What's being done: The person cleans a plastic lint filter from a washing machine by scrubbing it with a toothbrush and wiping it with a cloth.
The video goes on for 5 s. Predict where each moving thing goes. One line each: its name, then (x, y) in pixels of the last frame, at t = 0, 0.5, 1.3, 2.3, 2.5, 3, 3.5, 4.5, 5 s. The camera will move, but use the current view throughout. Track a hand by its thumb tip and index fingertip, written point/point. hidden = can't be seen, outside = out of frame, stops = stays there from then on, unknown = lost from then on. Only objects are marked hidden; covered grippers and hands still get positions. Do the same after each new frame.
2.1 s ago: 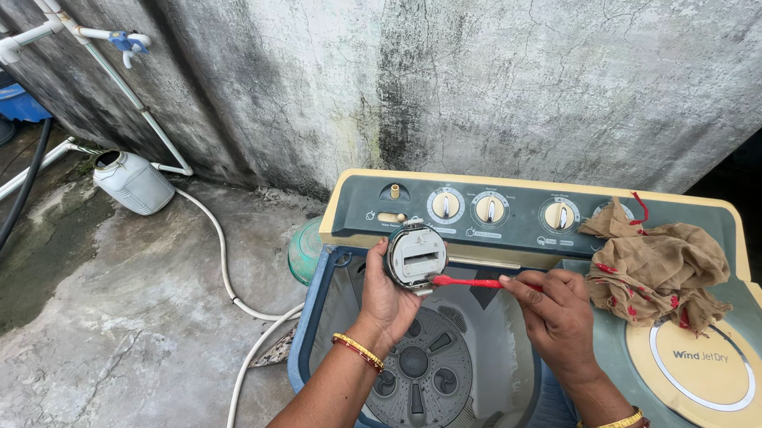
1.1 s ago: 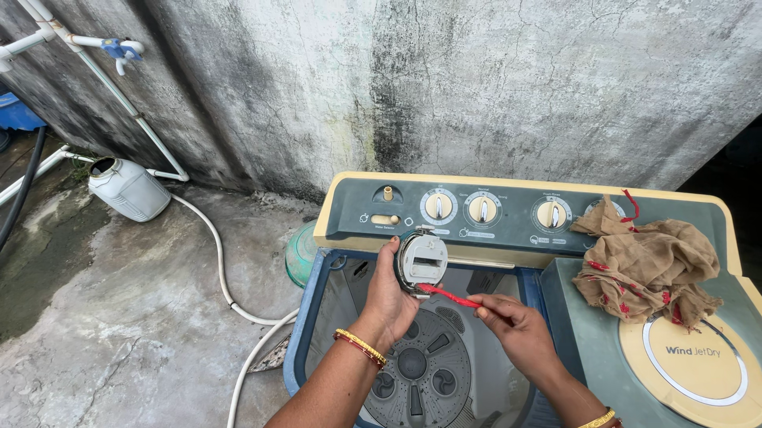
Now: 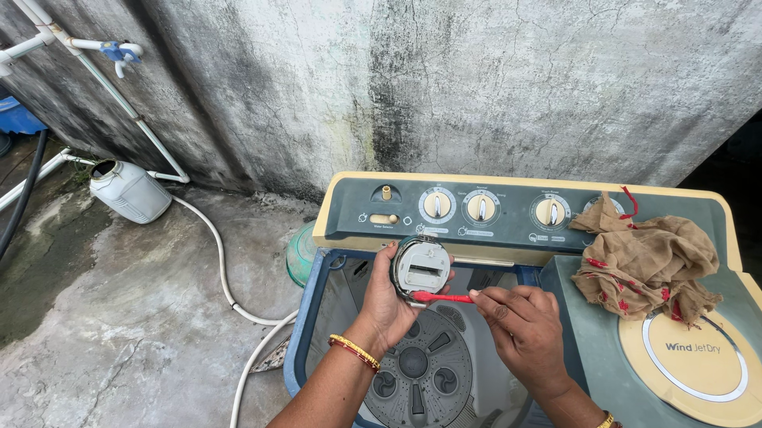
round plastic lint filter: (421, 269) (407, 261) (408, 265) (407, 265) (410, 269) (411, 266) (410, 266) (406, 267) (400, 269)
red toothbrush: (458, 298) (484, 284) (469, 292) (437, 299) (439, 292) (441, 285) (443, 286) (444, 299) (438, 308)
left hand: (388, 242)/(436, 247) (380, 242)/(411, 241) (378, 244)/(407, 243) (394, 251)/(396, 222) (400, 258)/(396, 224) (405, 261)/(393, 224) (399, 258)/(387, 227) (387, 254)/(376, 229) (382, 252)/(372, 233)
right hand: (485, 313)/(472, 292) (514, 304)/(494, 282) (496, 305)/(479, 286) (458, 342)/(453, 313) (460, 333)/(455, 306) (458, 329)/(456, 298) (461, 333)/(458, 302) (469, 345)/(463, 312) (471, 348)/(457, 315)

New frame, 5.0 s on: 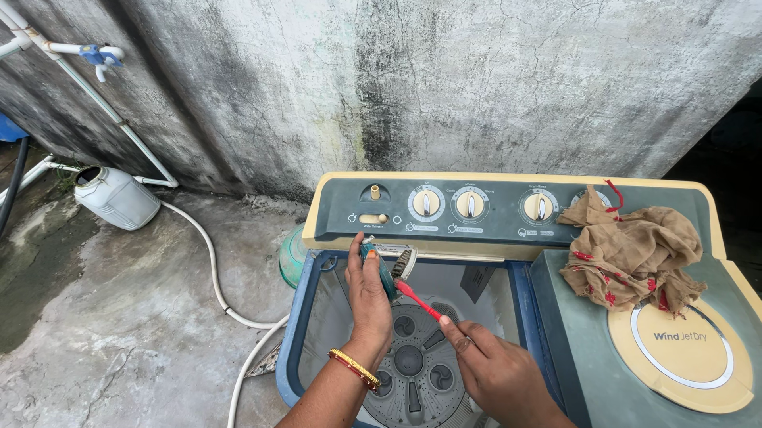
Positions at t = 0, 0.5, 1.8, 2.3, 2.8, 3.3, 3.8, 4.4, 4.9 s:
round plastic lint filter: (389, 270) (383, 274) (415, 277) (447, 303) (433, 288) (423, 290) (423, 287) (417, 284) (407, 285)
red toothbrush: (427, 308) (437, 315) (460, 280) (475, 268) (486, 264) (489, 281) (481, 278) stops
left hand: (369, 253)/(361, 234) (361, 255)/(359, 242) (412, 274)/(411, 244) (439, 301)/(430, 242) (443, 309)/(435, 270) (432, 311)/(422, 273) (433, 306)/(422, 269) (424, 297)/(416, 266) (412, 296)/(407, 274)
right hand: (461, 347)/(446, 315) (469, 343)/(451, 318) (474, 315)/(469, 286) (479, 303)/(475, 282) (495, 297)/(489, 275) (505, 293)/(494, 272) (506, 289)/(491, 270) (515, 284)/(497, 265) (512, 290)/(492, 269)

